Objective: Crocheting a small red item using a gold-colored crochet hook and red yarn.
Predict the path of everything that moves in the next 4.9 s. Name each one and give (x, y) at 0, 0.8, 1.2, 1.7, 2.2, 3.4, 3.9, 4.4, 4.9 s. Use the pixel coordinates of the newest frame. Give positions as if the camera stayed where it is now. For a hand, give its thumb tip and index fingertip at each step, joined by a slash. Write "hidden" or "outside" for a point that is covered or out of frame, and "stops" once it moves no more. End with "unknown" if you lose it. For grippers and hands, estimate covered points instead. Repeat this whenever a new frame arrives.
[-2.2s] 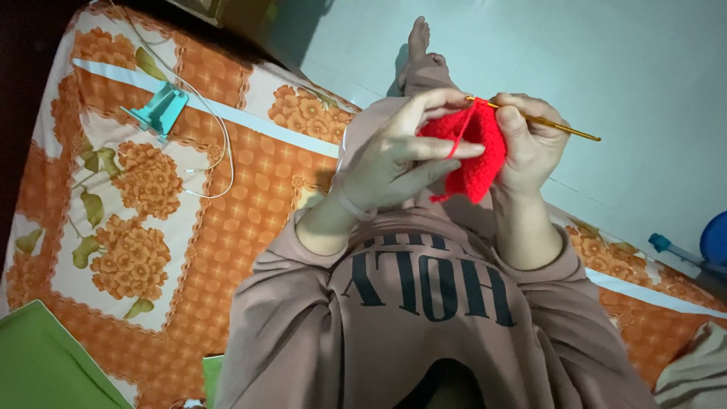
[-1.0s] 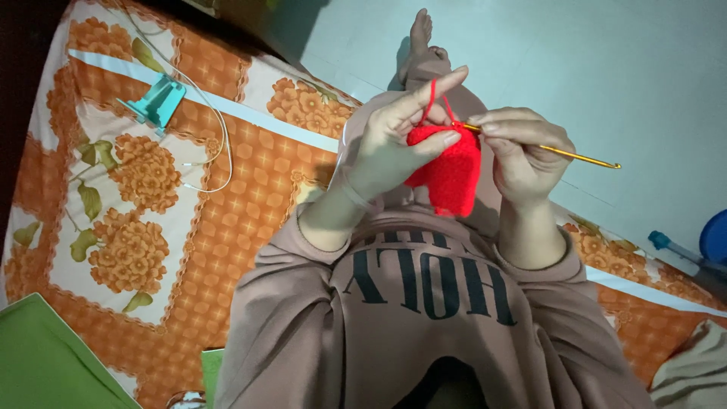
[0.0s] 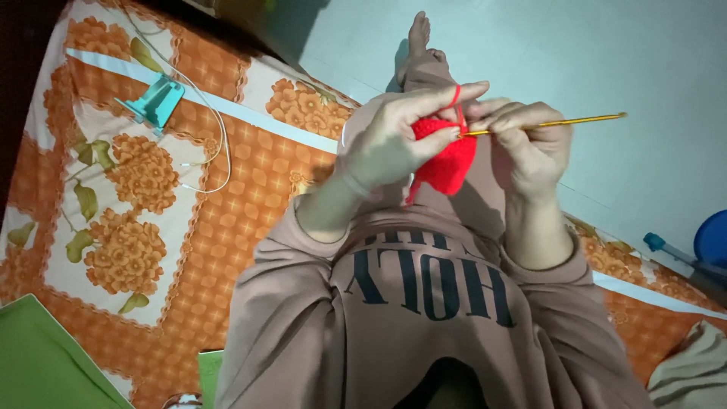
gold crochet hook: (542, 124) (536, 111) (554, 108) (561, 110) (570, 139) (527, 150) (510, 146) (544, 132) (530, 123)
red crocheted piece with yarn: (444, 157) (466, 168) (466, 170) (464, 173) (463, 186) (445, 159) (438, 169) (449, 152) (450, 160)
left hand: (458, 136)/(477, 89) (455, 136)/(472, 95) (458, 136)/(473, 95) (453, 137)/(467, 94) (451, 150)/(464, 111) (438, 124)/(452, 84) (450, 126)/(447, 77) (437, 119)/(450, 99) (442, 135)/(459, 106)
right hand: (495, 128)/(491, 129) (509, 114)/(502, 115) (509, 111)/(504, 114) (506, 116)/(504, 116) (507, 146)/(493, 140) (459, 127)/(458, 124) (475, 127)/(470, 124) (500, 125)/(488, 127) (485, 117)/(486, 113)

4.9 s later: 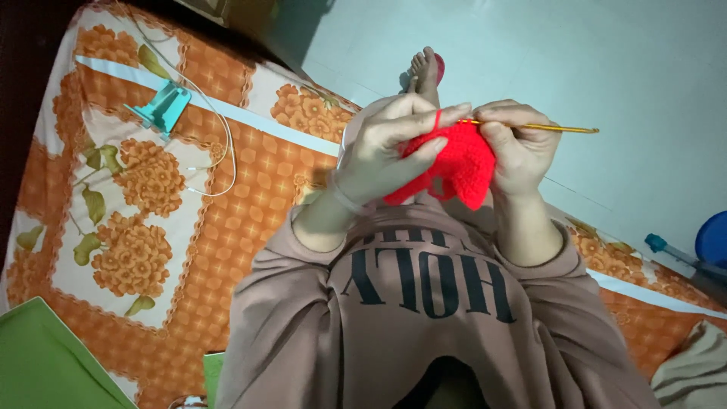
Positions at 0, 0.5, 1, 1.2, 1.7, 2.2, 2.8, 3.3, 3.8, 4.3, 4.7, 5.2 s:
gold crochet hook: (528, 126) (519, 132) (505, 156) (503, 146) (498, 152) (507, 131) (515, 132) (535, 149) (546, 139) (508, 121) (514, 110) (525, 103)
red crocheted piece with yarn: (452, 162) (456, 162) (454, 150) (456, 147) (455, 143) (458, 145) (444, 144) (442, 155) (428, 166) (438, 153) (454, 158) (448, 166)
left hand: (444, 138)/(460, 110) (462, 132)/(464, 91) (457, 116)/(460, 81) (461, 119)/(479, 102) (452, 109)/(451, 82) (458, 116)/(450, 94) (453, 121)/(433, 43) (450, 129)/(450, 62) (444, 137)/(461, 80) (449, 130)/(462, 76) (447, 132)/(461, 76) (441, 127)/(456, 88)
right hand: (485, 121)/(486, 117) (483, 122)/(480, 119) (473, 128)/(484, 131) (480, 125)/(486, 127) (473, 128)/(485, 125) (490, 117)/(496, 121) (483, 120)/(482, 117) (491, 136)/(486, 126) (493, 135)/(473, 130) (480, 127)/(483, 121) (487, 113)/(492, 108) (494, 112)/(498, 108)

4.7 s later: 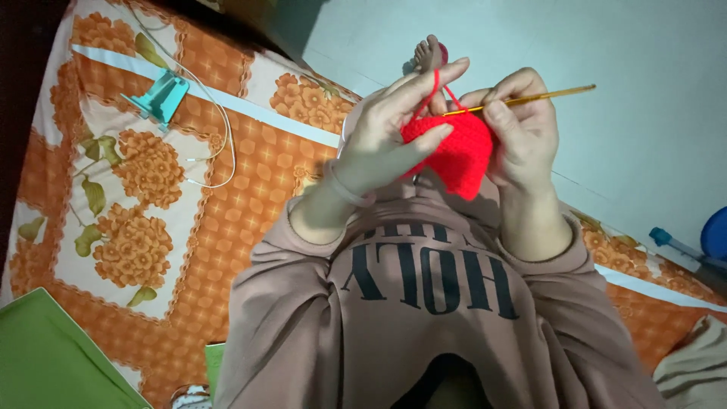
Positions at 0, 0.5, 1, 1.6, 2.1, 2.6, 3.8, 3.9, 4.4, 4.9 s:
gold crochet hook: (517, 101) (528, 94) (541, 103) (504, 155) (539, 146) (532, 156) (524, 158) (526, 149) (521, 123) (518, 149)
red crocheted piece with yarn: (453, 151) (447, 159) (446, 156) (448, 144) (452, 148) (448, 154) (440, 157) (440, 157) (459, 159) (444, 163)
left hand: (446, 124)/(461, 65) (440, 118)/(456, 77) (433, 119)/(447, 74) (447, 119)/(439, 69) (437, 120)/(450, 72) (433, 127)/(448, 80) (428, 120)/(440, 71) (426, 116)/(439, 70) (441, 123)/(456, 84) (443, 138)/(463, 85)
right hand: (489, 104)/(494, 99) (496, 103)/(500, 99) (496, 107)/(504, 103) (479, 130)/(469, 119) (507, 134)/(498, 131) (497, 140)/(492, 141) (493, 144)/(480, 148) (498, 141)/(482, 142) (498, 119)/(494, 112) (483, 133)/(481, 132)

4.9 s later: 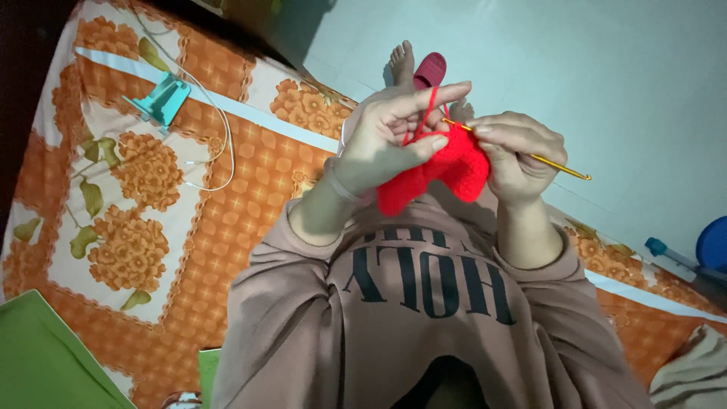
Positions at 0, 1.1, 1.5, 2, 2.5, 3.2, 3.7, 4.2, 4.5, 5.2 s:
gold crochet hook: (516, 150) (488, 127) (507, 136) (516, 152) (503, 123) (515, 105) (527, 99) (534, 105) (540, 117) (510, 148)
red crocheted piece with yarn: (443, 162) (424, 151) (419, 153) (408, 158) (435, 149) (445, 161) (443, 162) (444, 158) (449, 151) (446, 175)
left hand: (443, 137)/(462, 86) (431, 121)/(429, 61) (429, 128)/(433, 71) (421, 134)/(445, 91) (448, 133)/(460, 87) (437, 128)/(453, 93) (436, 126)/(449, 87) (436, 123)/(449, 79) (436, 124)/(449, 83) (458, 123)/(464, 77)
right hand: (481, 134)/(480, 133) (465, 129)/(458, 119) (474, 128)/(468, 125) (477, 147)/(467, 141) (477, 123)/(474, 120) (496, 105)/(486, 113) (495, 105)/(489, 116) (497, 107)/(488, 114) (481, 117)/(472, 124) (490, 127)/(481, 126)

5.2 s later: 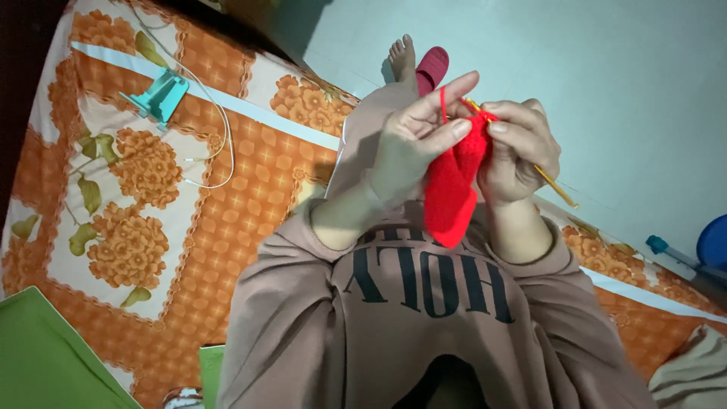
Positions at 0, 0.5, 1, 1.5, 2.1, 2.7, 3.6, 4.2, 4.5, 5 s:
gold crochet hook: (520, 153) (546, 136) (529, 121) (519, 121) (511, 115) (529, 141) (556, 136) (519, 124) (530, 114) (530, 107)
red crocheted piece with yarn: (453, 180) (453, 153) (457, 156) (467, 142) (455, 149) (447, 151) (436, 163) (462, 158) (467, 159) (464, 164)
left hand: (466, 126)/(473, 79) (450, 117)/(461, 97) (457, 128)/(470, 87) (462, 125)/(484, 107) (460, 116)/(453, 61) (451, 126)/(457, 77) (454, 134)/(475, 99) (468, 128)/(477, 85) (442, 140)/(464, 108) (451, 124)/(462, 83)
right hand: (500, 131)/(490, 130) (520, 121)/(499, 128) (501, 116)/(495, 113) (497, 105)/(493, 92) (496, 110)/(486, 103) (490, 126)/(485, 123) (517, 129)/(504, 128) (494, 125)/(483, 116) (511, 112)/(499, 109) (509, 107)/(500, 103)

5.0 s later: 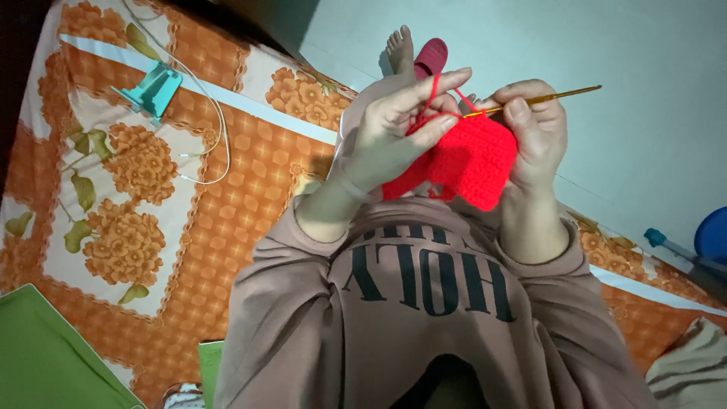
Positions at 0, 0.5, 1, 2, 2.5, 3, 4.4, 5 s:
gold crochet hook: (532, 101) (559, 102) (567, 121) (544, 152) (545, 121) (544, 127) (524, 153) (533, 139)
red crocheted piece with yarn: (463, 160) (467, 156) (463, 154) (460, 146) (469, 154) (473, 152) (458, 145) (463, 145)
left hand: (451, 119)/(462, 76) (449, 121)/(456, 82) (450, 117)/(460, 80) (454, 111)/(462, 62) (450, 99)/(466, 73) (469, 125)/(479, 85) (464, 118)/(468, 78) (464, 115)/(468, 76)
right hand: (510, 101)/(501, 96) (518, 103)/(511, 98) (506, 115)/(497, 108) (512, 137)/(497, 136) (523, 116)/(513, 117) (507, 120)/(505, 114) (489, 123)/(500, 119) (507, 117)/(503, 115)

